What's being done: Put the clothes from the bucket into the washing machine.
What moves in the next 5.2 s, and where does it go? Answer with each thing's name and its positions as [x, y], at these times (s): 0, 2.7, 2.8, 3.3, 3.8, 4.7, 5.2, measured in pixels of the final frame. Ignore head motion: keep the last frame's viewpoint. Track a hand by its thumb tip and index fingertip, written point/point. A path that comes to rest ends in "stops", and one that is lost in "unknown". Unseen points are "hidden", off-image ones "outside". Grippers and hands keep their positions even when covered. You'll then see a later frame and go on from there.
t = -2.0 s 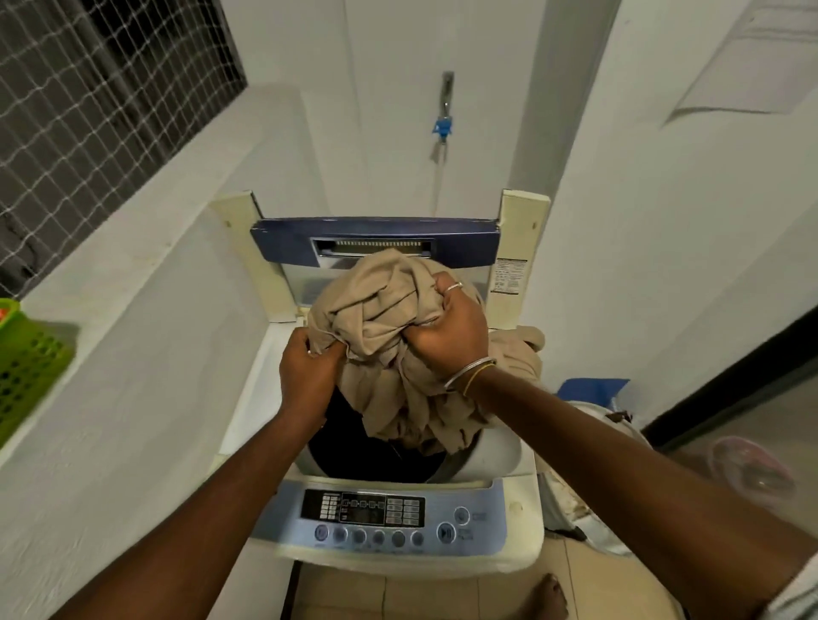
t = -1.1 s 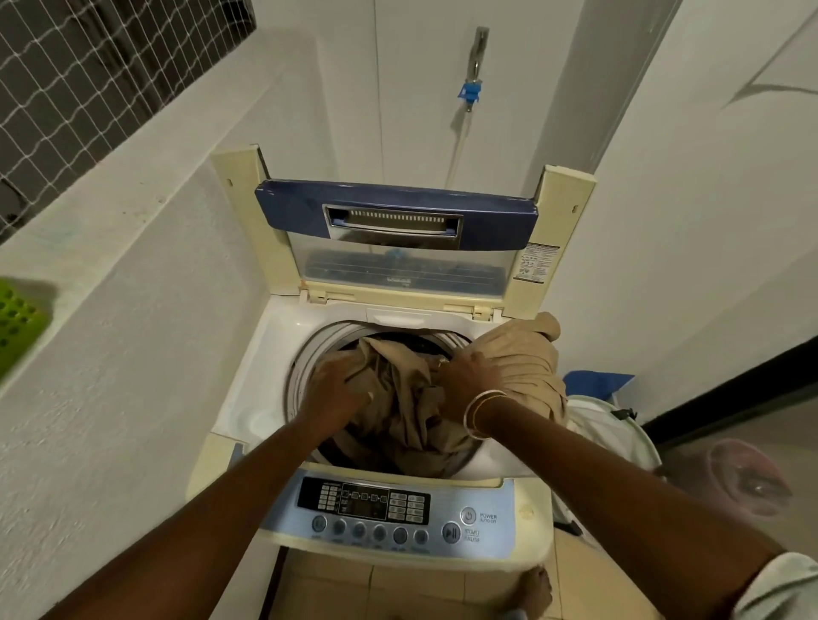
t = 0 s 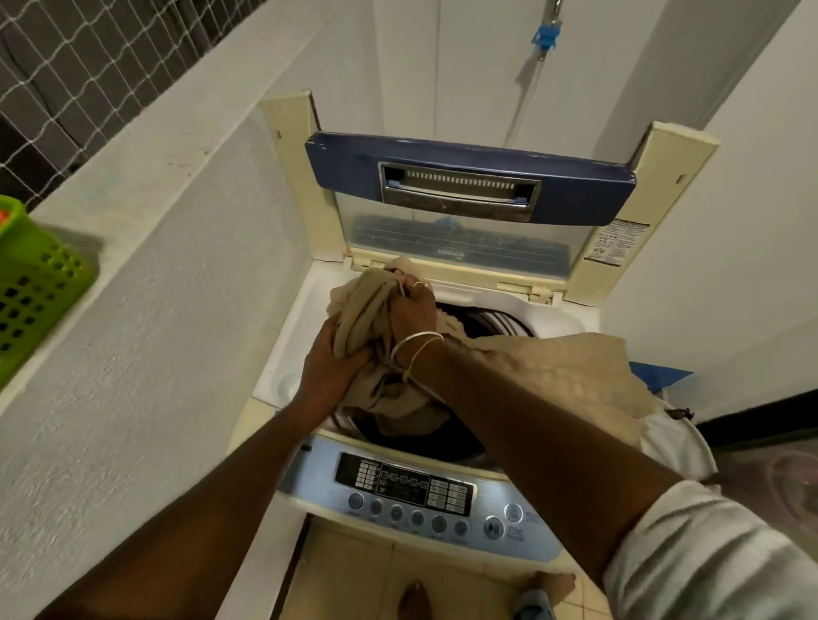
tan cloth: [403, 364] [425, 387] [422, 394] [455, 369] stops
cream patterned sheet: [605, 472] [605, 472] [605, 472] [605, 472] [605, 472] [605, 472] [605, 448]
left hand: [381, 337]/[367, 319] [429, 386]/[429, 378] [440, 361]/[439, 366] [653, 329]/[642, 344] [713, 387]/[706, 396] [579, 475]/[575, 429] [575, 467]/[565, 429]
right hand: [381, 286]/[372, 286] [447, 386]/[444, 365] [447, 378]/[445, 353] [629, 357]/[637, 370] [713, 425]/[713, 425] [596, 478]/[608, 437] [595, 470]/[604, 445]

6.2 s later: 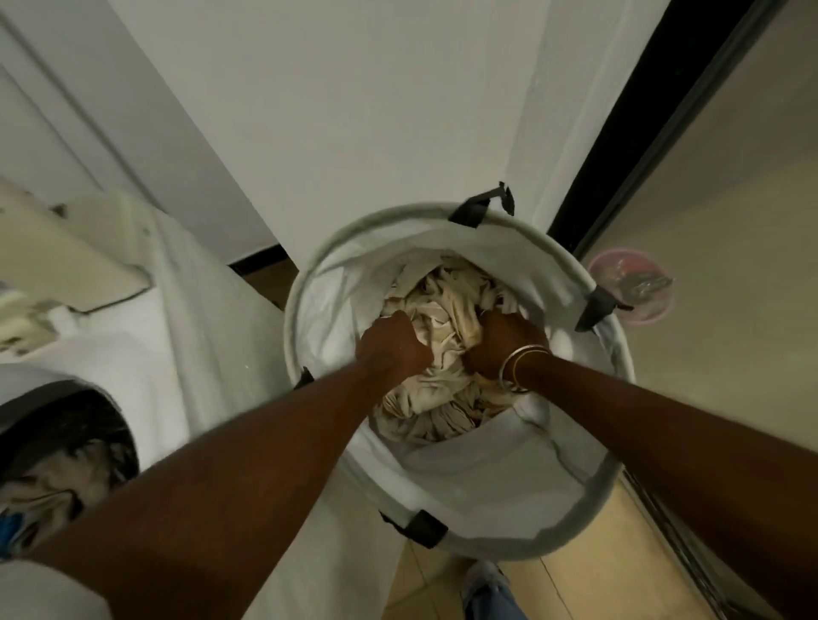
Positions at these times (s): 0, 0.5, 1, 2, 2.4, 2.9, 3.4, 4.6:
cream patterned sheet: [445, 352] [446, 387] [451, 414] hidden hidden outside outside outside
white fabric laundry hamper: [460, 377] [464, 442] [483, 569] outside stops
right hand: [462, 357]/[471, 325] [483, 363]/[492, 340] [502, 347]/[503, 347] unknown

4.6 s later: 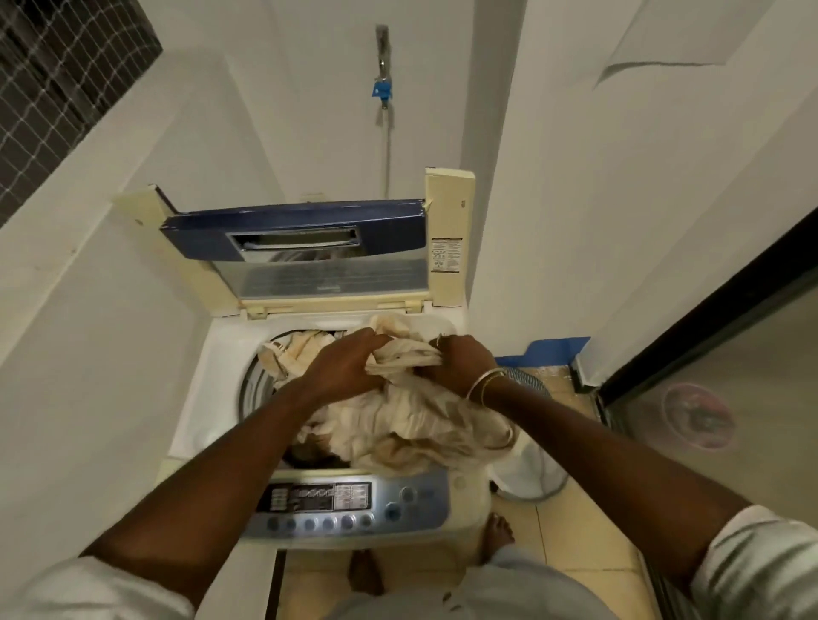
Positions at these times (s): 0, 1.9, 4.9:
cream patterned sheet: [390, 403] [354, 409] [340, 396]
left hand: [390, 380]/[395, 342] [342, 394]/[345, 372] [325, 330]/[328, 330]
right hand: [410, 365]/[429, 364] [333, 403]/[374, 400] unknown

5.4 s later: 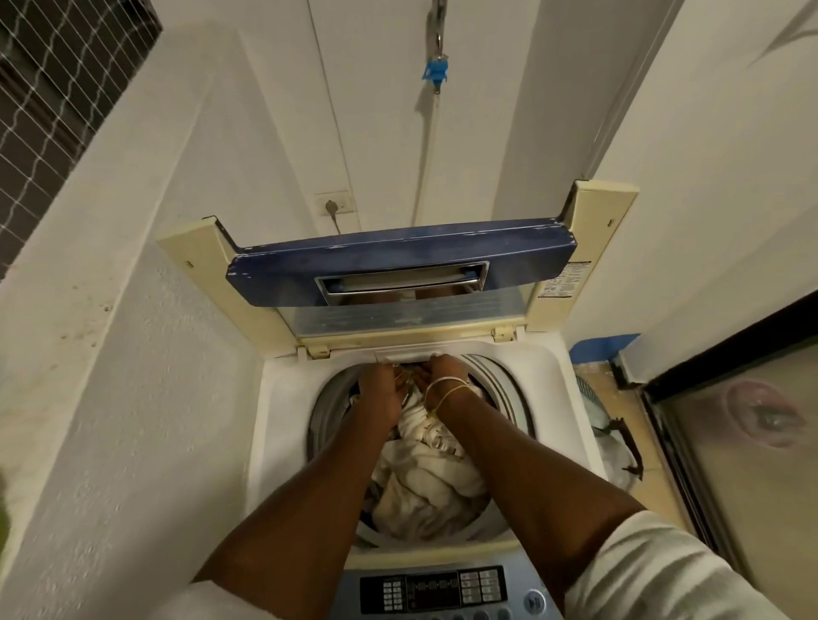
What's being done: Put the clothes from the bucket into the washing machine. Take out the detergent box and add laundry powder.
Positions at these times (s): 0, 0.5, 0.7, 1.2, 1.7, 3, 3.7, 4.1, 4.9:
white detergent drawer: [409, 353] [409, 353] [409, 353] [409, 353] [409, 353] [407, 356] [411, 363] [409, 366] [410, 383]

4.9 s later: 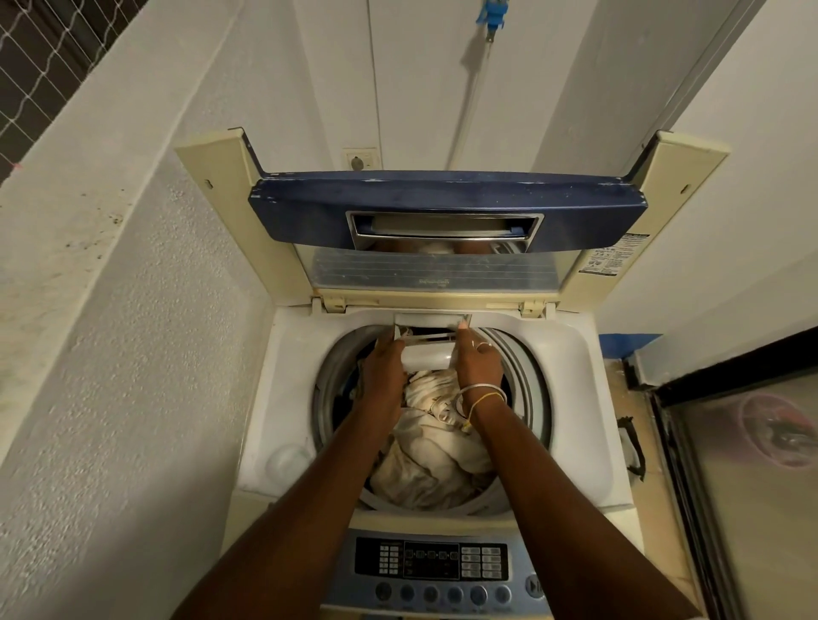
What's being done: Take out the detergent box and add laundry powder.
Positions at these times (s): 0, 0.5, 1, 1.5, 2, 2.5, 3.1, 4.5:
white detergent drawer: [428, 349] [420, 361] [360, 352] [98, 297] outside outside outside outside
left hand: [402, 346]/[403, 341] [385, 374]/[385, 354] [297, 407]/[300, 374] [96, 439]/outside [14, 346]/outside [37, 341]/outside outside unknown
right hand: [464, 327]/[450, 349] [463, 365]/[457, 348] [419, 355]/[415, 352] [191, 256]/[186, 239] [35, 209]/[42, 195] [28, 213]/[59, 197] [10, 338]/outside outside

